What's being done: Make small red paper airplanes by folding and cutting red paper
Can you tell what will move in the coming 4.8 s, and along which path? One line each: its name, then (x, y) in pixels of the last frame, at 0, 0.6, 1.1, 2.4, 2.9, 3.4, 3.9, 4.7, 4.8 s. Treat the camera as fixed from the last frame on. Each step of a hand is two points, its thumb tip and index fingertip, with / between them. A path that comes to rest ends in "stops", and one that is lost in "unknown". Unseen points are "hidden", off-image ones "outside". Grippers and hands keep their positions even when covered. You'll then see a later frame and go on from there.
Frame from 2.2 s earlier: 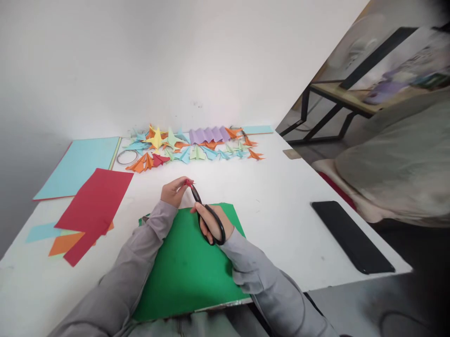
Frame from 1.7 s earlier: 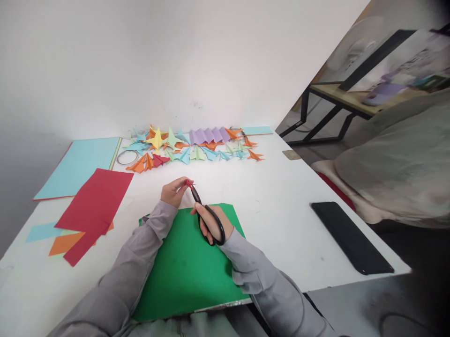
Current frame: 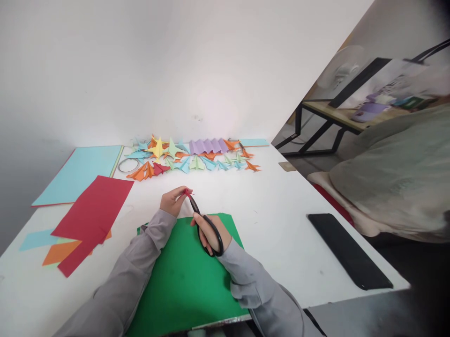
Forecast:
black-handled scissors: (202, 221) (201, 221) (202, 220) (207, 219) (231, 197) (235, 200) stops
left hand: (188, 194)/(191, 191) (187, 193)/(190, 190) (187, 193)/(190, 190) (180, 189)/(181, 184) (189, 193)/(185, 188) (195, 199)/(189, 192) (197, 200)/(194, 193) stops
right hand: (193, 212)/(188, 225) (193, 212)/(189, 225) (193, 212)/(192, 226) (194, 216)/(196, 225) (232, 201)/(233, 193) (200, 200)/(196, 195) (201, 199)/(195, 199) stops

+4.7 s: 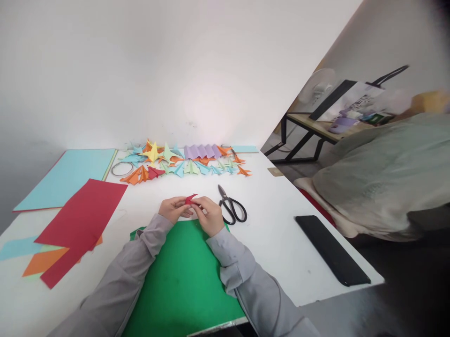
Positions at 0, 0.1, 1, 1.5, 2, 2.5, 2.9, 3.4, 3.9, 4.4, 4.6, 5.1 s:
black-handled scissors: (229, 203) (229, 203) (229, 203) (229, 203) (224, 199) (202, 212) (194, 220) stops
small red paper airplane: (189, 200) (190, 199) (191, 200) (188, 195) (182, 189) (178, 188) (177, 189) (181, 192) (181, 193) (180, 192) (180, 193) (176, 191)
left hand: (194, 206)/(192, 199) (194, 205)/(192, 199) (193, 205)/(191, 197) (189, 200)/(186, 192) (183, 194)/(182, 188) (179, 192)/(178, 186) (179, 192)/(177, 185) (181, 195)/(179, 189) (181, 197)/(180, 190) (180, 197)/(179, 190) (181, 197)/(180, 190) (178, 196)/(175, 190)
right hand: (194, 204)/(189, 203) (194, 203)/(189, 203) (196, 204)/(193, 205) (217, 200)/(214, 195) (222, 202)/(226, 195) (204, 202)/(188, 209) (193, 212)/(182, 215) (191, 212)/(182, 216) (188, 214)/(182, 219) (188, 215)/(189, 227) (188, 214)/(190, 227) (191, 213)/(182, 217)

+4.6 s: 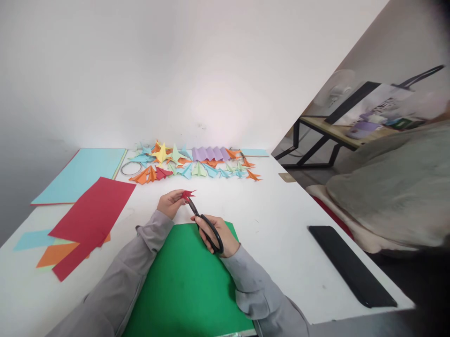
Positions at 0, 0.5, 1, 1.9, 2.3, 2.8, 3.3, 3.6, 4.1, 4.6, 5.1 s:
right hand: (195, 217)/(196, 230) (198, 217)/(189, 219) (202, 216)/(191, 221) (199, 217)/(190, 226) (199, 218)/(192, 226) (198, 220)/(198, 235) (198, 222)/(193, 229) (197, 222)/(194, 230) (197, 221)/(201, 239) (197, 221)/(204, 241) (197, 221)/(207, 242)

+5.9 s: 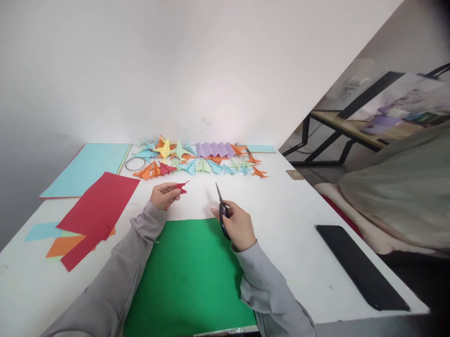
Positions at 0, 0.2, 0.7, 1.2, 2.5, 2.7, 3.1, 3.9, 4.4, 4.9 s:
black-handled scissors: (223, 209) (231, 204) (240, 203) (244, 207) stops
small red paper airplane: (180, 187) (184, 189) (191, 192) (198, 195) (199, 203) (200, 203) (199, 204) (200, 202) (197, 202) (196, 205)
left hand: (180, 191)/(178, 185) (183, 193)/(183, 188) (188, 193)/(191, 191) (198, 195)/(194, 196) (206, 209)/(199, 203) (206, 209)/(200, 203) (204, 207)/(200, 205) (205, 206)/(195, 195) (206, 208)/(199, 199) (206, 208)/(199, 202)
right hand: (212, 208)/(218, 203) (231, 207)/(235, 198) (241, 204)/(242, 200) (201, 199)/(198, 196) (203, 205)/(199, 202) (203, 204)/(201, 202) (202, 206)/(199, 203) (201, 208)/(201, 204) (200, 208)/(202, 206) (203, 208)/(203, 209)

